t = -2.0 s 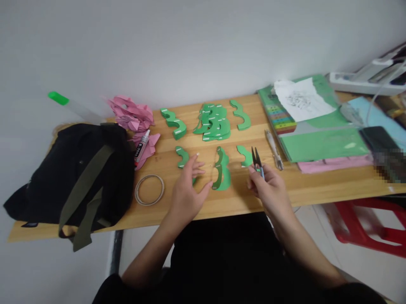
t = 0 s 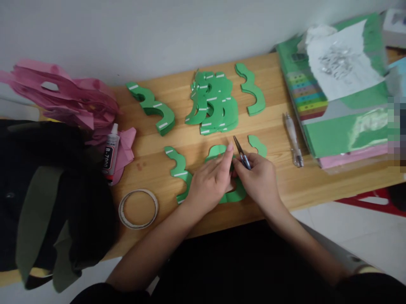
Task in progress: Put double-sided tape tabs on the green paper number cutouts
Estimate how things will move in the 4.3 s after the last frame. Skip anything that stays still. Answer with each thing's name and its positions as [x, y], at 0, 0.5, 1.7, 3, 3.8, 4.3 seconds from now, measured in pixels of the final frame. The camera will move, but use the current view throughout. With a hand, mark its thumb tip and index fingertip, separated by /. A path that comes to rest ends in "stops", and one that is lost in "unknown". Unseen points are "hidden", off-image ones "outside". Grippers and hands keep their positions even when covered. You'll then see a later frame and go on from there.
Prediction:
small thread snips: [242, 155] [254, 151] [252, 178] [270, 170] [295, 172] [278, 176]
green paper figure-eight cutout: [228, 175] [233, 179] [226, 172] [232, 182] [265, 171] [259, 179]
left hand: [230, 172]/[233, 145] [229, 174]/[237, 150] [237, 197]/[237, 184] [208, 194]/[213, 180] [251, 188]/[255, 172] [247, 178]/[241, 175]
right hand: [235, 160]/[235, 167] [242, 158]/[244, 158] [246, 184]/[252, 191] [260, 176]/[265, 190] [280, 177]/[283, 192] [267, 185]/[264, 184]

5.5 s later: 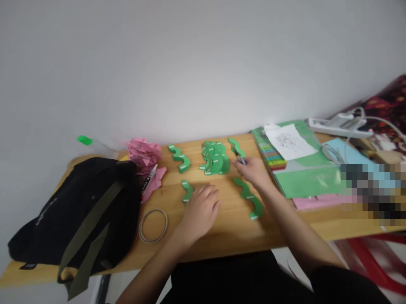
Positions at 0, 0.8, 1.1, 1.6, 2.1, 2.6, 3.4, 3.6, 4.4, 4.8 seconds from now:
small thread snips: [240, 159] [257, 207] [250, 211] [221, 224] [232, 233] [236, 234] [244, 246] [240, 244] [234, 218] [228, 209]
roll of double-sided tape: [153, 225] [153, 225] [155, 225] [196, 234] [207, 240] [217, 251] [227, 292] [227, 299] [158, 221] [155, 225]
green paper figure-eight cutout: [249, 198] [234, 206] [225, 217] stops
small white tape piece: hidden hidden hidden hidden hidden hidden hidden [229, 240] [220, 225] [216, 218]
left hand: [218, 199]/[221, 191] [235, 229]/[233, 220] [159, 235]/[158, 231] [198, 256]/[196, 256] [213, 264]/[213, 270] [226, 273]/[215, 227] [240, 297]/[230, 238] [241, 303]/[232, 241] [173, 228]/[168, 202] [216, 249]/[221, 220]
right hand: [232, 161]/[239, 169] [251, 210]/[252, 216] [243, 216]/[244, 218] [212, 234]/[207, 218] [216, 247]/[217, 226] [215, 252]/[227, 241] [244, 255]/[262, 261] [243, 254]/[258, 259] [235, 225]/[247, 232] [213, 224]/[222, 226]

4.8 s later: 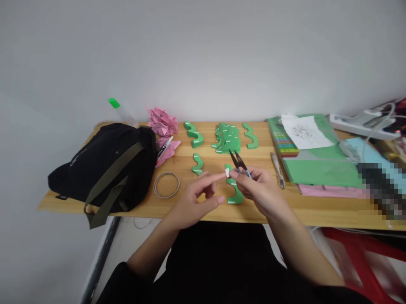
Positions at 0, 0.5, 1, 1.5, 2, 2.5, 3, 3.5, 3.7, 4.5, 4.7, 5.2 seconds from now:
small thread snips: [241, 165] [248, 166] [257, 167] [247, 167] [239, 173] [239, 174] [242, 181] [251, 194] [248, 196] [249, 173] [248, 167] [239, 161]
small white tape piece: [228, 173] [233, 172] [235, 170] [230, 166] [234, 166] [233, 167] [224, 160] [236, 167] [233, 167] [228, 162] [224, 157] hidden
left hand: [225, 197]/[232, 176] [224, 189]/[235, 173] [227, 174]/[231, 172] [230, 169]/[228, 169] [234, 169]/[232, 170] [234, 170]/[232, 172] [226, 169]/[225, 167] [234, 186]/[236, 170] [232, 186]/[233, 169] [233, 179]/[227, 165] [228, 174]/[224, 159] [226, 174]/[224, 150]
right hand: [227, 173]/[231, 183] [233, 173]/[237, 184] [240, 172]/[238, 178] [245, 173]/[234, 171] [243, 176]/[239, 193] [242, 175]/[242, 195] [244, 185]/[247, 200] [241, 196]/[254, 203] [239, 199]/[253, 198] [239, 177]/[238, 179] [239, 171]/[240, 177] [230, 163]/[232, 170]

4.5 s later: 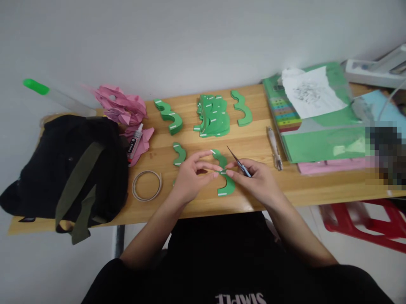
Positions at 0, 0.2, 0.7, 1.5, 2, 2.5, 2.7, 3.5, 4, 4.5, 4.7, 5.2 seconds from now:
small thread snips: [240, 164] [238, 156] [228, 145] [227, 149] [242, 154] [250, 168] [251, 168] [243, 172] [238, 171] [244, 163] [229, 152] [229, 154]
green paper figure-eight cutout: [224, 173] [224, 173] [224, 173] [224, 173] [224, 173] [224, 173] [224, 173] [223, 170] [221, 172] [217, 170] stops
small white tape piece: [213, 152] [208, 145] hidden hidden hidden hidden hidden hidden hidden hidden hidden hidden
left hand: [220, 174]/[213, 154] [214, 167]/[208, 147] [214, 163]/[208, 136] [210, 164]/[217, 150] [222, 175]/[227, 163] [231, 190]/[236, 177] [233, 192]/[231, 178] [228, 189]/[223, 187] [211, 188]/[218, 170] [208, 181]/[221, 167] [210, 179]/[221, 167] [212, 177]/[219, 160]
right hand: [227, 171]/[227, 171] [227, 162]/[229, 168] [217, 151]/[221, 158] [219, 153]/[225, 152] [229, 159]/[234, 166] [237, 174]/[244, 182] [238, 174]/[241, 180] [233, 180]/[238, 164] [233, 180]/[239, 163] [231, 167]/[234, 166] [222, 158]/[225, 164] [221, 158]/[223, 164]

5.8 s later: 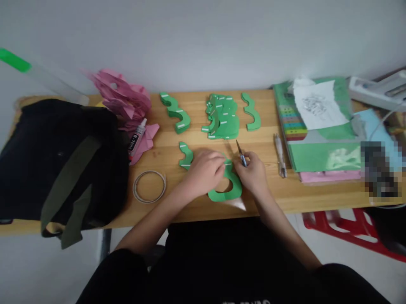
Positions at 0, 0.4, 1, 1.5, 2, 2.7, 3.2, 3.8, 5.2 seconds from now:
small thread snips: [242, 155] [264, 169] [275, 255] [278, 217] [262, 209] [243, 198] [239, 170] [251, 179] [237, 177]
roll of double-sided tape: [150, 187] [150, 190] [230, 226] [234, 234] [232, 224] [233, 230] [143, 180] [147, 184] [147, 184]
small white tape piece: hidden hidden hidden hidden hidden hidden [156, 154] [228, 186] [230, 168]
left hand: [221, 164]/[226, 161] [153, 207]/[154, 207] [239, 268]/[224, 221] [248, 260]/[232, 202] [246, 246]/[236, 195] [245, 243]/[240, 200] [157, 185]/[160, 156] [223, 212]/[234, 186] [236, 177]/[230, 177]
right hand: [234, 159]/[238, 158] [249, 174]/[254, 175] [242, 285]/[244, 257] [286, 242]/[258, 224] [272, 223]/[270, 223] [247, 210]/[266, 211] [240, 175]/[247, 182] [227, 197]/[232, 190] [245, 181]/[238, 196]

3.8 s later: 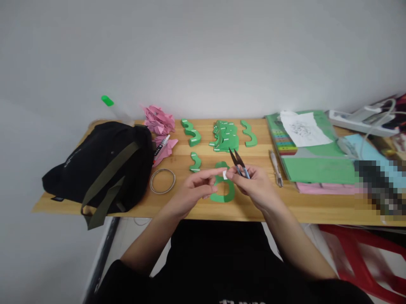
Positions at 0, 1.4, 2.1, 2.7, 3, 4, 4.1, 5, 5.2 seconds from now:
small thread snips: [240, 165] [231, 168] [231, 178] [235, 195] [240, 192] [248, 181] [253, 176] [248, 182] [245, 183]
small white tape piece: [225, 175] [227, 163] [223, 177] [214, 174] [211, 173] [217, 169] [217, 168] [231, 172] [231, 172]
left hand: [220, 188]/[228, 172] [229, 165]/[226, 166] [223, 180]/[219, 181] [218, 187]/[209, 192] [221, 184]/[209, 174] [226, 184]/[220, 174] [225, 183]/[220, 176] [232, 198]/[234, 174] [231, 198]/[234, 177]
right hand: [222, 175]/[228, 178] [235, 167]/[234, 186] [234, 178]/[240, 196] [229, 199]/[234, 195] [236, 200]/[242, 191] [243, 184]/[244, 184] [242, 178]/[240, 182] [241, 185]/[244, 193] [240, 185]/[241, 192]

